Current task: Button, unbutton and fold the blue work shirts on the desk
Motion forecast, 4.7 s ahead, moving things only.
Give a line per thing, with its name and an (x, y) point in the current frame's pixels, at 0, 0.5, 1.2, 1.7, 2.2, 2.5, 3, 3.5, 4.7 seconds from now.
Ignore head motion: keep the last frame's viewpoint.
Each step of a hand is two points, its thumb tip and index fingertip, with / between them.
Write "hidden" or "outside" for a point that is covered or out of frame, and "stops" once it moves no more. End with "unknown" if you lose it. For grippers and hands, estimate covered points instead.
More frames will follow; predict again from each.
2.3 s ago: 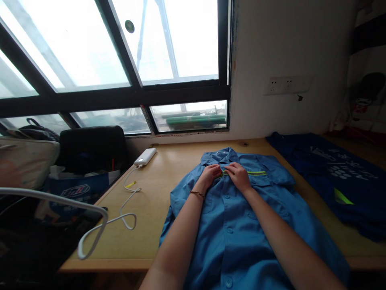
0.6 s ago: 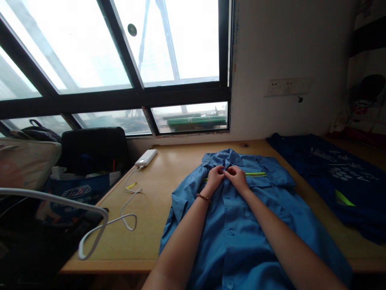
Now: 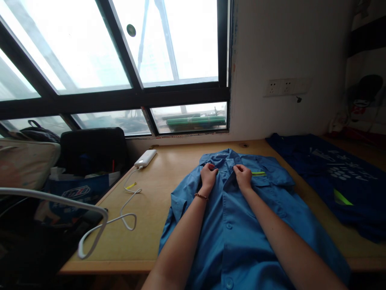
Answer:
light blue work shirt: (236, 217) (235, 217) (235, 212) (235, 213) (234, 214) (234, 214) (237, 213) (234, 209) (234, 208)
left hand: (218, 169)/(216, 166) (230, 183)/(226, 187) (222, 175)/(220, 172) (221, 175)/(218, 171) (221, 173)/(221, 169) (223, 174)/(227, 172) (231, 197)/(228, 200) (229, 178)/(228, 181) (225, 175)/(225, 178)
right hand: (235, 166)/(233, 167) (229, 164)/(228, 163) (224, 179)/(225, 181) (224, 178)/(223, 179) (224, 178)/(226, 181) (228, 177)/(227, 168) (237, 170)/(238, 168) (227, 180)/(222, 178) (228, 180)/(228, 182)

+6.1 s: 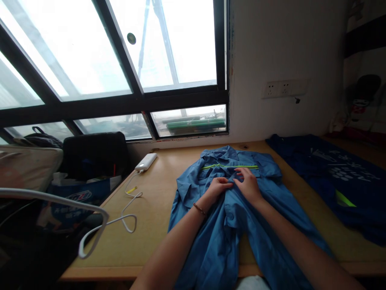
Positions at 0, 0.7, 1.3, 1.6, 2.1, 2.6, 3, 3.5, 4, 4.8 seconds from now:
right hand: (236, 178)/(235, 172) (228, 185)/(225, 186) (231, 183)/(230, 184) (229, 185)/(229, 187) (231, 183)/(231, 187) (233, 181)/(234, 184) (240, 176)/(241, 178) (251, 170)/(252, 173) (254, 167)/(254, 170) (229, 189)/(228, 191)

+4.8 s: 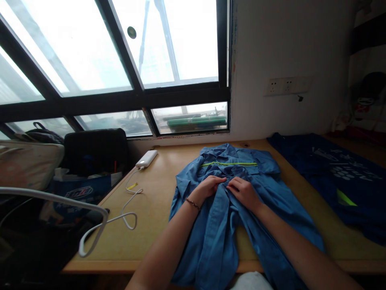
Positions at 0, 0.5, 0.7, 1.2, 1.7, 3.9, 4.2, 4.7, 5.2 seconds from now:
light blue work shirt: (232, 206) (232, 206) (232, 206) (232, 206) (232, 205) hidden (163, 154) (165, 160) (160, 161)
dark blue work shirt: (341, 177) (341, 177) (341, 177) (341, 177) (341, 177) (341, 177) (341, 177) (341, 177) (317, 186)
right hand: (229, 187)/(229, 188) (230, 184)/(227, 185) (230, 183)/(228, 185) (233, 184)/(224, 178) (232, 186)/(229, 186) (250, 177)/(243, 175) (248, 179)/(242, 179) (283, 171)/(294, 169) unknown

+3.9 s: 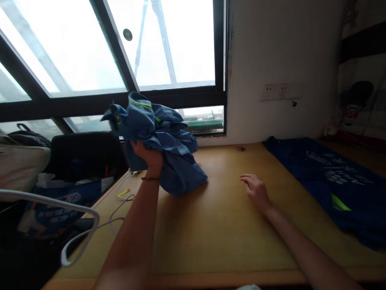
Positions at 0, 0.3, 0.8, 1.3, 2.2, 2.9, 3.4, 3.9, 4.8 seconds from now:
dark blue work shirt: (337, 182) (337, 182) (337, 182) (314, 192) (254, 218) (260, 271) outside (246, 237) (245, 234)
right hand: (247, 183)/(240, 182) (245, 185)/(238, 185) (279, 176)/(289, 175) unknown

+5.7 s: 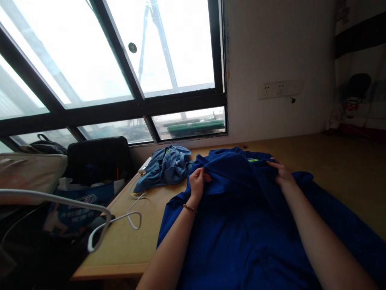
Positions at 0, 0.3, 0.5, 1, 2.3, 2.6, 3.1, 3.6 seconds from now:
left hand: (201, 169)/(204, 171) (168, 174)/(162, 170) (203, 173)/(195, 164) (207, 178)/(201, 173) (231, 168)/(228, 171) stops

